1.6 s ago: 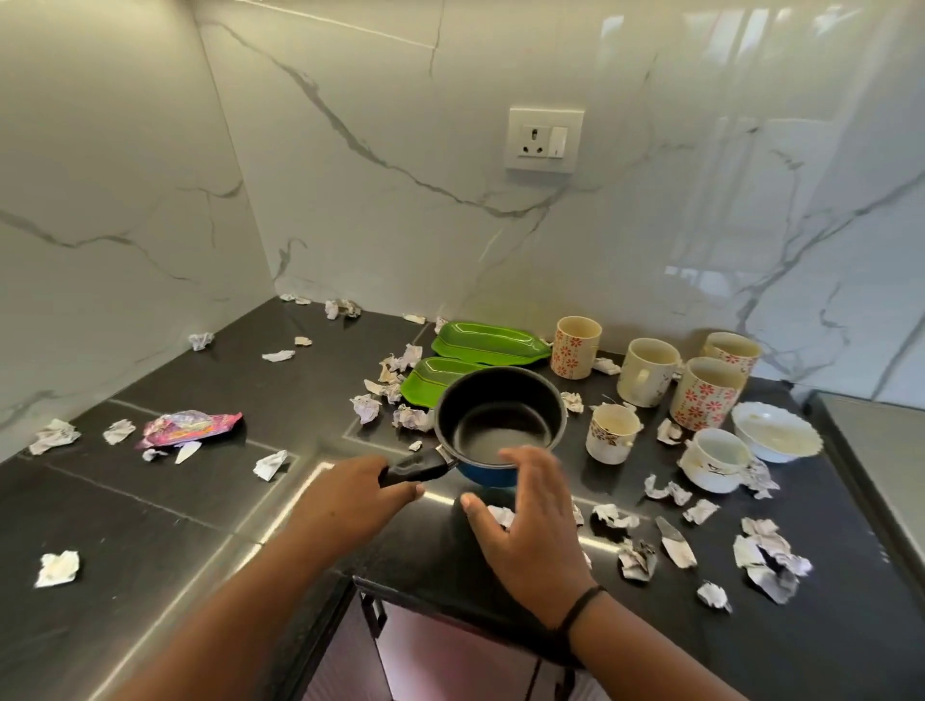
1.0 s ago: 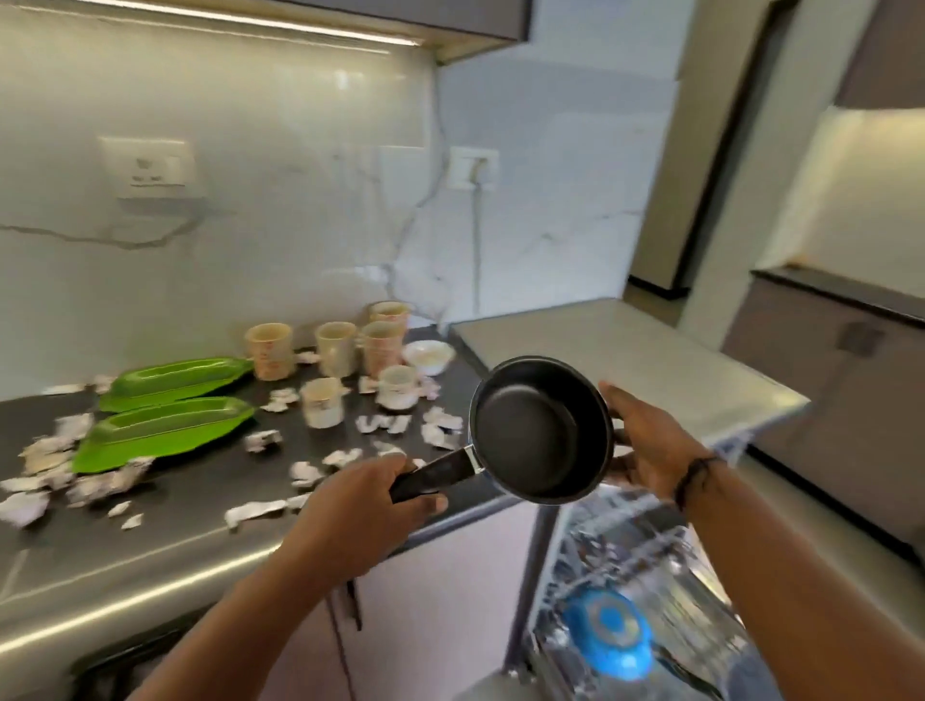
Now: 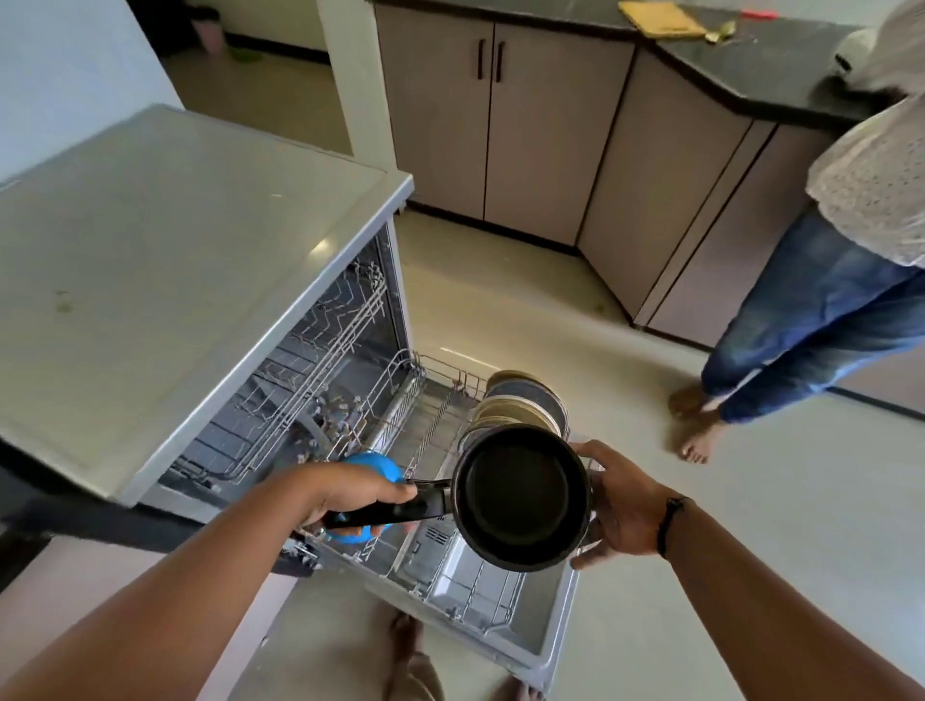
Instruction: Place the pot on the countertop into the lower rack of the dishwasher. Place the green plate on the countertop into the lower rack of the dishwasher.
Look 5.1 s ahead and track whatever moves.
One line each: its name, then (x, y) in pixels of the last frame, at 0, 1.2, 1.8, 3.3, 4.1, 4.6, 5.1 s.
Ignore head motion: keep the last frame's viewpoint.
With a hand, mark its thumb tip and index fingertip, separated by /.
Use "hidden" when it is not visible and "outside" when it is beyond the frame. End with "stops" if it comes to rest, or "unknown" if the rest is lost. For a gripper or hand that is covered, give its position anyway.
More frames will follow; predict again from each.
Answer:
small blue saucepan: (520, 496) (475, 539) (467, 552) (463, 532) stops
left hand: (416, 486)/(404, 528) (411, 543)/(416, 531) (405, 549)/(414, 535) (339, 463)/(329, 410) outside unknown
right hand: (571, 449)/(550, 489) (476, 571)/(478, 500) (475, 590)/(469, 526) (390, 481)/(412, 415) outside outside outside

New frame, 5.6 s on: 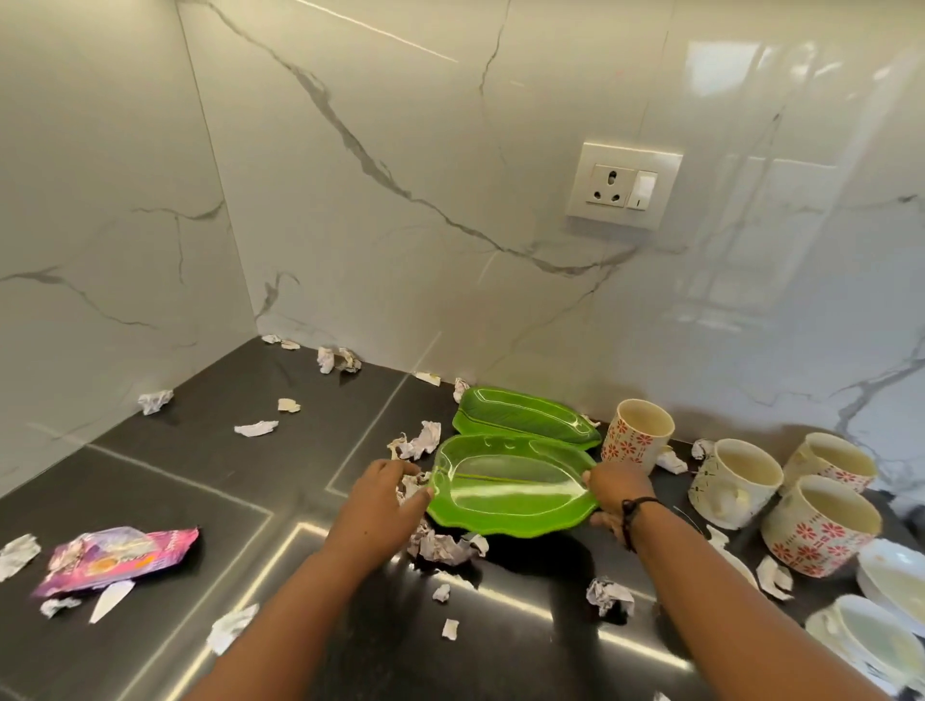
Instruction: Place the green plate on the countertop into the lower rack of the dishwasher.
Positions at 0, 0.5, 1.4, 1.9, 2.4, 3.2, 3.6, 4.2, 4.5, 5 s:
green leaf-shaped plate: (512, 486) (590, 539) hidden hidden hidden outside outside outside stops
left hand: (429, 490)/(419, 472) (563, 438)/(552, 473) unknown
right hand: (588, 479)/(580, 479) (694, 431)/(688, 435) unknown

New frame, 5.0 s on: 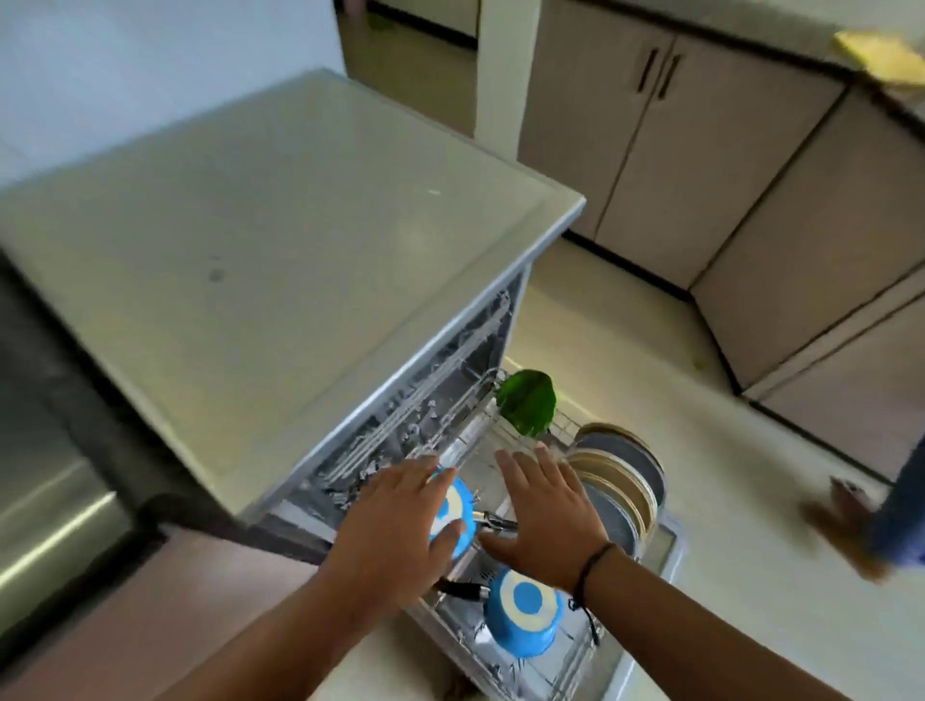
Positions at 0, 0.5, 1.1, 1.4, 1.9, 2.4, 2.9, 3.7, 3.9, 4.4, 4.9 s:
green leaf-shaped plate: hidden outside outside outside outside hidden hidden (469, 342) (546, 352) (559, 432) (534, 397)
left hand: (458, 527)/(449, 477) outside unknown
right hand: (474, 527)/(498, 439) outside unknown

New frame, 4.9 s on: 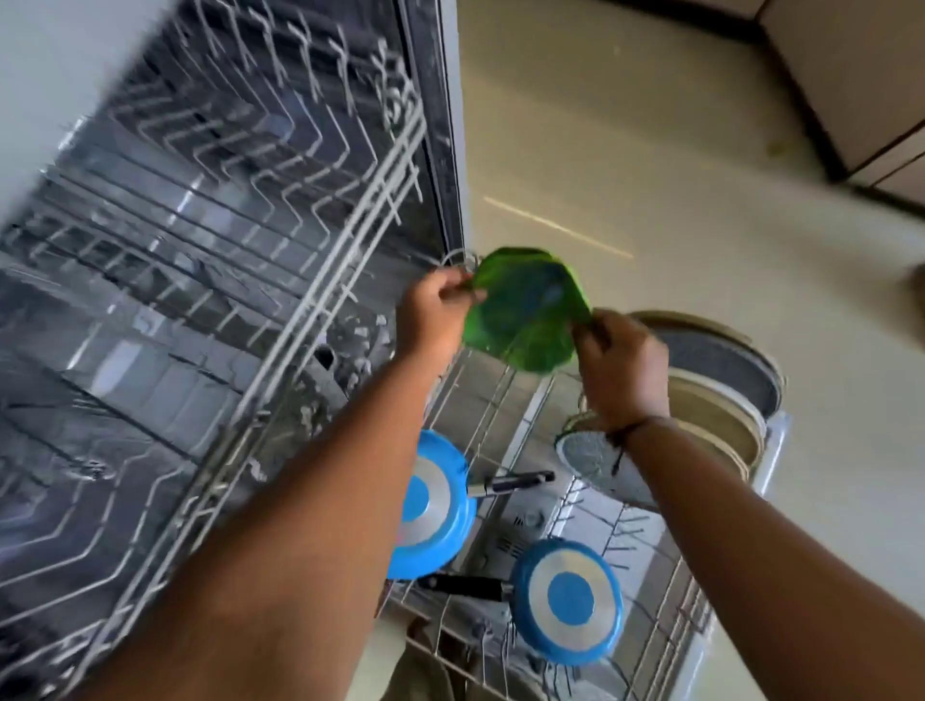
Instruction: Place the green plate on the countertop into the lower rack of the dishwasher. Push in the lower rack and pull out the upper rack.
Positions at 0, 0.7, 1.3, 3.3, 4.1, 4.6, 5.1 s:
green leaf-shaped plate: (525, 312) (506, 305) (518, 334) (238, 174) stops
lower dishwasher rack: (520, 470) (520, 470) (520, 470) (520, 470) (528, 482) (403, 419) (310, 383)
left hand: (482, 294)/(468, 282) (471, 285)/(464, 273) (486, 350)/(458, 306) (790, 681)/(805, 669) (662, 669)/(661, 682) (498, 583)/(501, 598) (349, 485)/(350, 490)
right hand: (579, 329)/(581, 341) (552, 313)/(552, 329) (554, 362)/(556, 335) outside (749, 512)/(724, 498) (582, 422)/(573, 410) (442, 352)/(431, 355)

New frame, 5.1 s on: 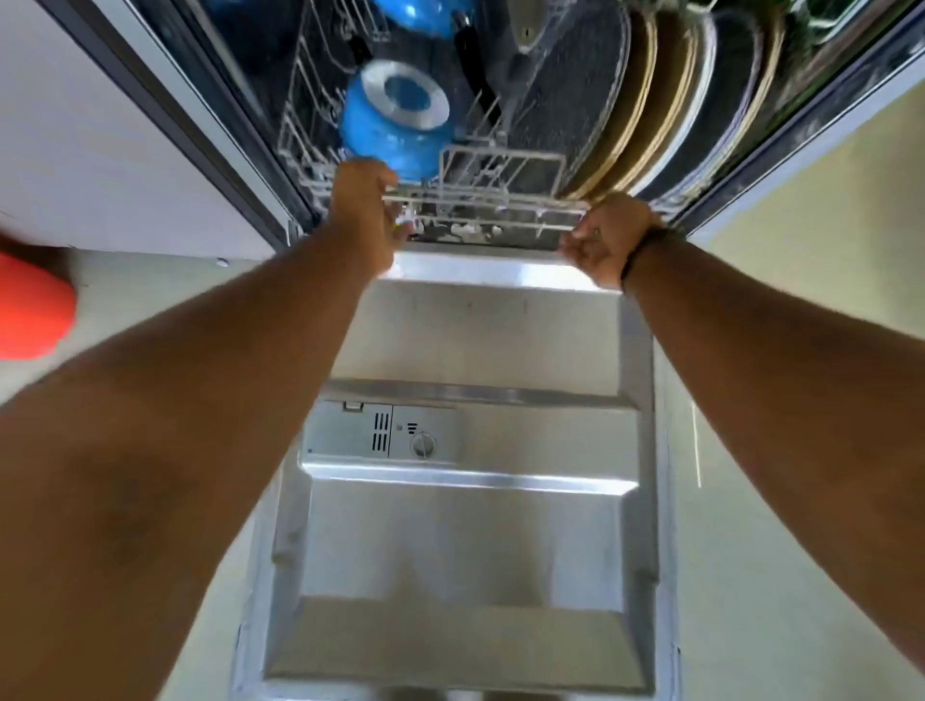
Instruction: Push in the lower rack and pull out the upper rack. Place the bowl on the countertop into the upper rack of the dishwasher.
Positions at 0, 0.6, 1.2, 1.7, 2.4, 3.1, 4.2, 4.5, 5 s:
lower dishwasher rack: (477, 116) (464, 29) stops
upper dishwasher rack: outside outside outside hidden (661, 100) hidden hidden hidden hidden
left hand: (395, 183)/(392, 180) outside (425, 213)/(374, 190) outside/(407, 506) outside unknown
right hand: (580, 237)/(576, 218) outside (582, 148)/(616, 208) (727, 555)/(752, 602) outside unknown

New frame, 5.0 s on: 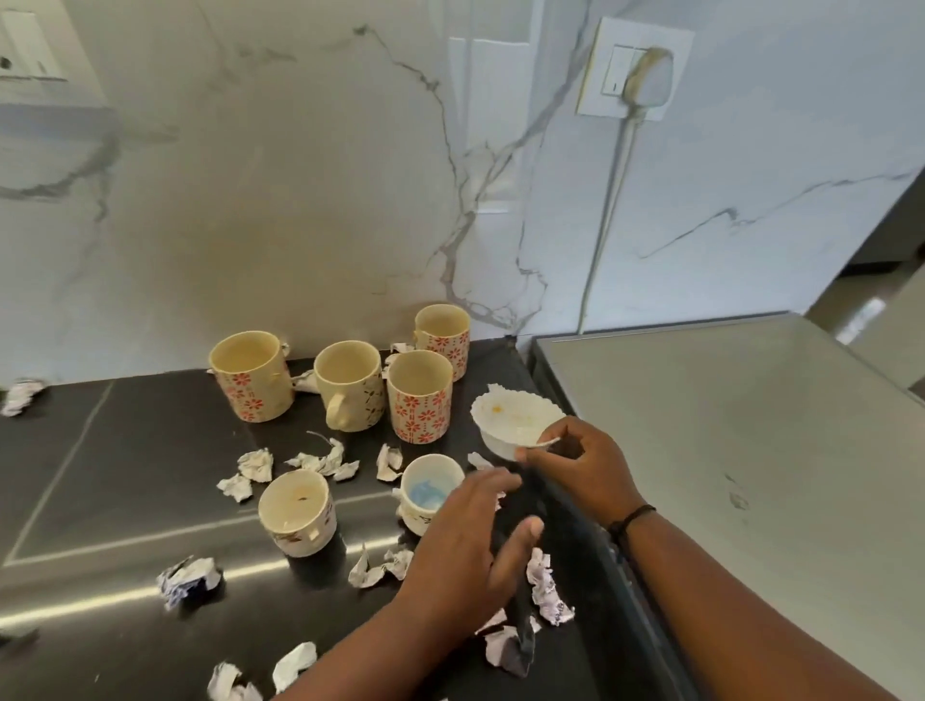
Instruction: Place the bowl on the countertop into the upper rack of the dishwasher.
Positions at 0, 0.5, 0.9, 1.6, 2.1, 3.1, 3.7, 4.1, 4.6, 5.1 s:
white scalloped bowl: (516, 422) (637, 478) outside outside outside outside outside hidden hidden hidden
left hand: (539, 518)/(533, 477) (579, 407)/(612, 417) outside outside outside outside outside (741, 587)/(724, 486) (375, 483)/(341, 412) (328, 562)/(253, 489)
right hand: (516, 451)/(539, 446) (682, 522)/(683, 424) outside outside outside outside outside (837, 616)/(883, 547) (426, 540)/(448, 459) (398, 528)/(427, 470)

